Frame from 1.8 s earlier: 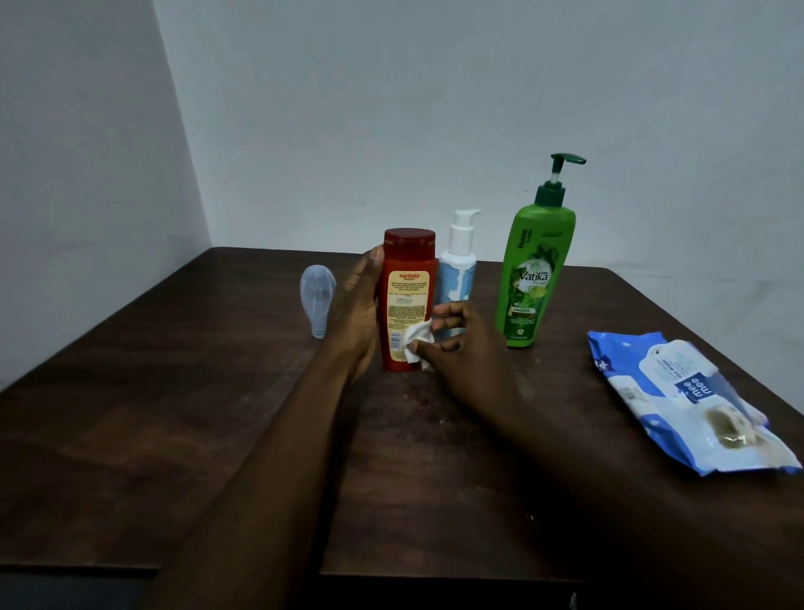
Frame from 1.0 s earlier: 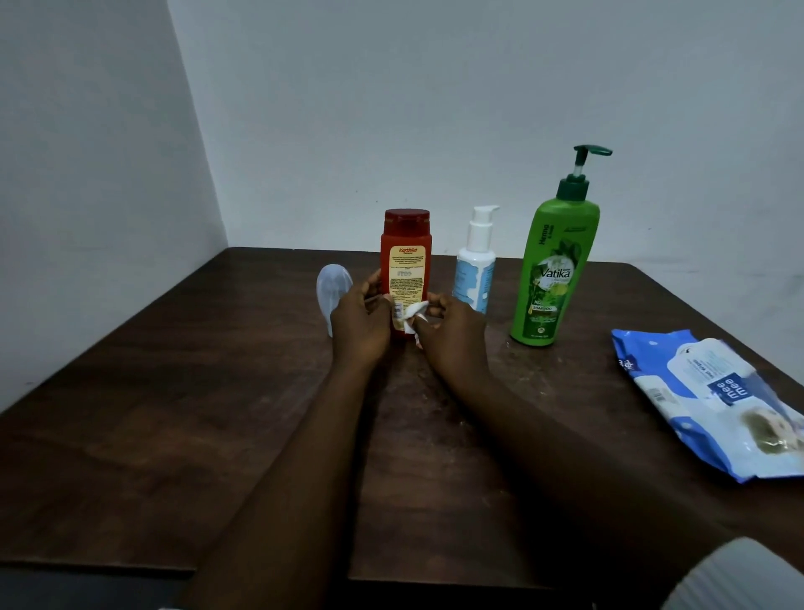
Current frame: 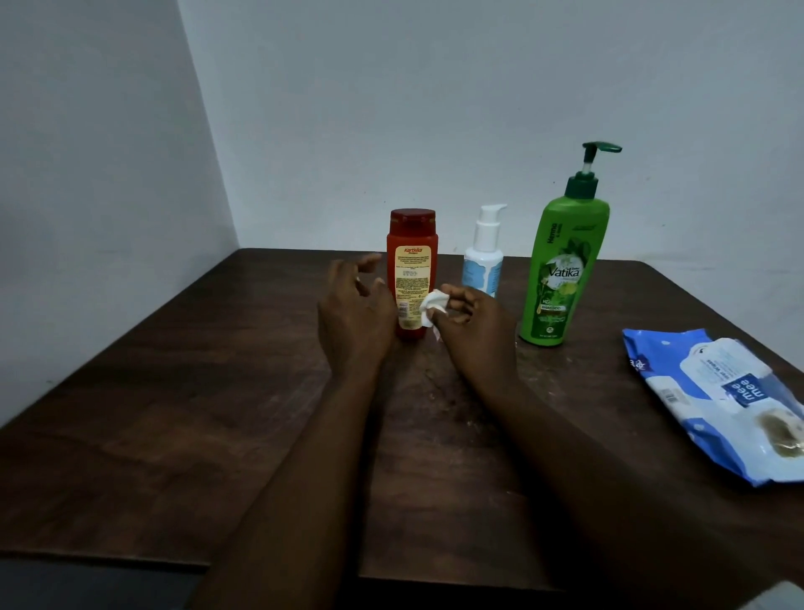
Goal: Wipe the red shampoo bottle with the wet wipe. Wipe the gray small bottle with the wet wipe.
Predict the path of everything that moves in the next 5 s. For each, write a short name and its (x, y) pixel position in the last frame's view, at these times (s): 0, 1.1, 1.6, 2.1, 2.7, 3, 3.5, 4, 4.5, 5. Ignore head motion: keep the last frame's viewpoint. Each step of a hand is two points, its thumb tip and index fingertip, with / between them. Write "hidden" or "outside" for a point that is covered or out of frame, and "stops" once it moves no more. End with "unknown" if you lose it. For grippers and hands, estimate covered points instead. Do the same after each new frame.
white wet wipe: (433, 307) (477, 323) (489, 327) (485, 333) (480, 377) (473, 336) (465, 321) (470, 372) (469, 350) (503, 308)
small gray bottle: hidden (438, 314) (482, 357) (479, 355) (479, 349) (478, 355) (478, 360) (481, 335) (480, 362) (482, 350)
left hand: (376, 279)/(368, 264) (456, 336)/(429, 308) (506, 391)/(483, 343) (487, 404)/(477, 339) (484, 407)/(474, 343) (487, 404)/(480, 345) (493, 402)/(481, 343) (483, 398)/(472, 335) (492, 407)/(478, 340) (492, 394)/(477, 335)
right hand: (432, 310)/(446, 284) (483, 319)/(487, 297) (508, 338)/(497, 309) (497, 341)/(488, 319) (498, 387)/(481, 364) (486, 344)/(480, 326) (476, 327)/(470, 313) (486, 383)/(475, 376) (484, 353)/(480, 336) (504, 307)/(506, 305)

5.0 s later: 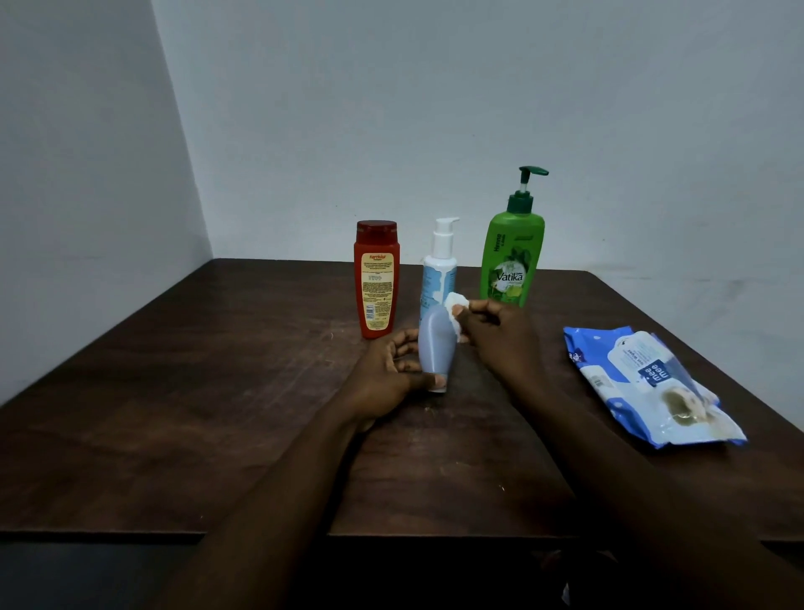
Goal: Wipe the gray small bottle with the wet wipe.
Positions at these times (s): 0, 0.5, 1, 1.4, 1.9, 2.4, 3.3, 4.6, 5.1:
white wet wipe: (456, 308) (442, 353) (439, 344) (449, 332) (437, 323) (435, 282) (428, 352) (429, 312) (418, 354)
small gray bottle: (437, 345) (423, 325) (427, 319) (430, 319) (435, 331) (435, 328) (425, 326) (416, 324) (408, 317)
left hand: (445, 383)/(433, 332) (432, 369)/(421, 320) (442, 369)/(415, 301) (446, 361)/(417, 310) (446, 367)/(436, 315) (448, 365)/(437, 316) (419, 346)/(425, 316) (412, 324)/(420, 310) (404, 321)/(412, 310)
right hand: (457, 307)/(459, 306) (435, 365)/(443, 352) (435, 356)/(441, 341) (444, 343)/(451, 324) (453, 334)/(445, 309) (453, 286)/(436, 268) (442, 367)/(430, 348) (431, 320)/(433, 305) (424, 362)/(421, 344)

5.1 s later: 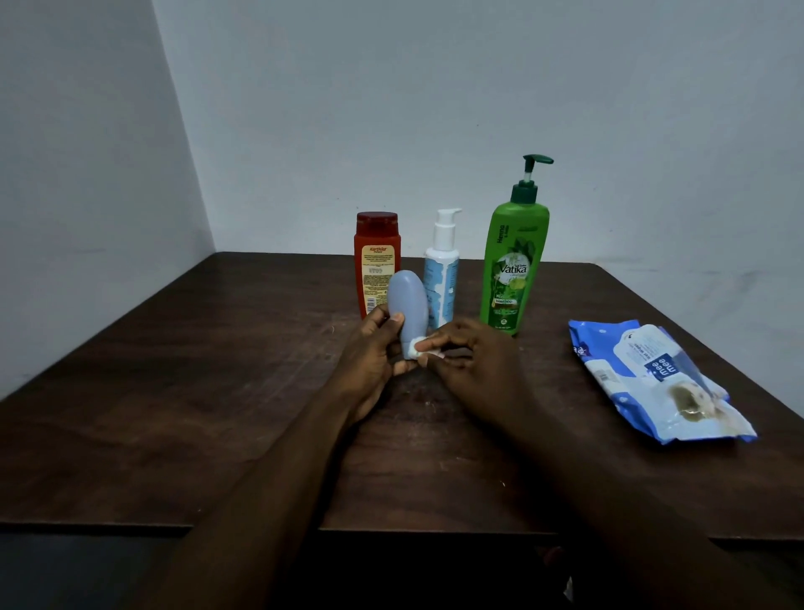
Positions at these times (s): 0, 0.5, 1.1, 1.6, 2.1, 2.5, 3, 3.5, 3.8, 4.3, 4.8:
white wet wipe: (418, 348) (433, 329) (438, 284) (430, 302) (459, 292) (456, 304) (459, 328) (440, 313) (425, 342) (443, 318) (428, 329)
small gray bottle: (408, 311) (424, 306) (436, 323) (408, 339) (432, 316) (435, 323) (434, 312) (411, 300) (407, 300) (410, 302) (389, 306)
left hand: (405, 314)/(413, 303) (422, 318)/(421, 300) (439, 343)/(431, 311) (430, 334)/(429, 313) (423, 332)/(424, 307) (426, 332)/(426, 311) (431, 329)/(422, 300) (409, 309)/(410, 298) (411, 311)/(411, 303) (416, 319)/(415, 289) (410, 311)/(405, 288)
right hand: (425, 356)/(421, 338) (436, 333)/(440, 314) (446, 281)/(442, 271) (438, 340)/(418, 332) (476, 294)/(466, 282) (470, 308)/(458, 299) (453, 305)/(444, 301) (448, 319)/(444, 302) (436, 341)/(427, 322) (451, 322)/(449, 307) (432, 335)/(433, 315)

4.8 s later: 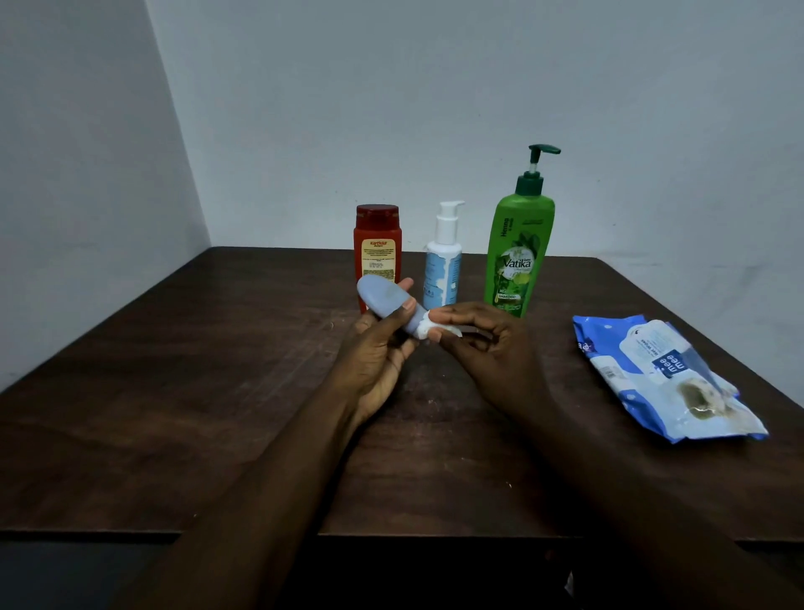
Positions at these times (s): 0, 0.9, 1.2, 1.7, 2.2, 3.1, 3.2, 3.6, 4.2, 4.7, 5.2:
white wet wipe: (431, 327) (432, 325) (436, 323) (440, 323) (450, 323) (423, 329) (423, 331) (454, 306) (445, 306) (465, 321) (451, 326)
small gray bottle: (391, 303) (411, 298) (408, 295) (421, 293) (415, 296) (393, 305) (394, 306) (408, 310) (412, 309) (420, 302) (421, 304)
left hand: (413, 308)/(406, 284) (410, 310)/(419, 294) (403, 308)/(416, 291) (412, 311)/(423, 301) (419, 314)/(432, 303) (410, 297)/(422, 298) (411, 297)/(423, 298) (422, 308)/(428, 303) (433, 323)/(433, 304) (436, 331)/(434, 299) (423, 331)/(431, 308)
right hand: (436, 333)/(436, 313) (437, 328)/(439, 313) (442, 324)/(436, 310) (441, 325)/(443, 311) (452, 317)/(446, 308) (435, 335)/(432, 313) (436, 336)/(433, 313) (463, 312)/(466, 293) (460, 312)/(458, 288) (473, 306)/(465, 298) (454, 321)/(454, 308)

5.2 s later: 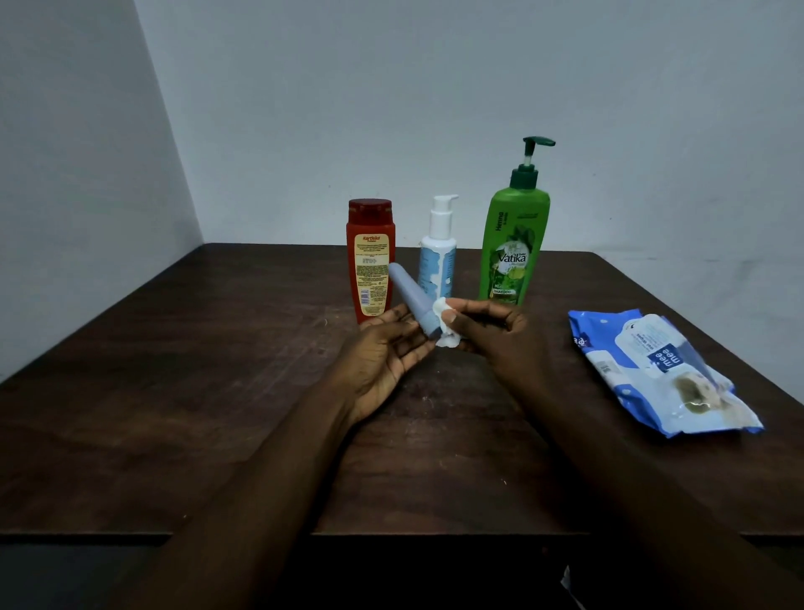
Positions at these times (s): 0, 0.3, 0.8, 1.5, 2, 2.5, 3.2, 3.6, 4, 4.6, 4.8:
white wet wipe: (445, 321) (446, 325) (447, 317) (441, 322) (447, 324) (436, 340) (428, 347) (426, 350) (426, 350) (425, 348) (432, 339)
small gray bottle: (415, 299) (408, 301) (399, 307) (403, 309) (412, 295) (392, 305) (308, 296) (308, 291) stops
left hand: (417, 326)/(425, 303) (425, 319)/(429, 304) (419, 311)/(420, 299) (411, 308)/(413, 298) (424, 321)/(421, 293) (399, 333)/(388, 293) (315, 322)/(302, 287) (312, 316)/(302, 285) (317, 314)/(307, 285) (292, 287)/(287, 261) (352, 306)/(357, 284)
right hand: (447, 317)/(448, 303) (447, 317)/(448, 307) (453, 314)/(451, 298) (448, 326)/(445, 302) (449, 321)/(451, 305) (440, 335)/(438, 322) (434, 346)/(431, 327) (431, 347)/(427, 329) (430, 347)/(427, 329) (432, 347)/(426, 329) (440, 332)/(437, 316)

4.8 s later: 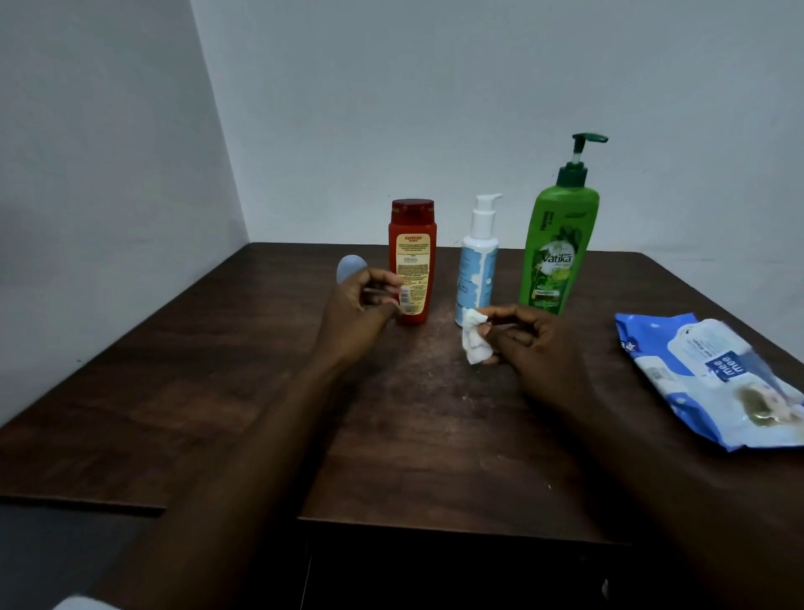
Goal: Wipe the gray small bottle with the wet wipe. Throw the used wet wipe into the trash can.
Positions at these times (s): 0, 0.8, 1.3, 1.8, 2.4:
white wet wipe: (475, 336) (502, 326) (557, 341) outside outside
left hand: (395, 301)/(401, 280) (481, 319)/(495, 312) (546, 333)/(551, 324) outside outside
right hand: (483, 329)/(479, 312) (528, 323)/(508, 319) (566, 350)/(564, 324) outside outside

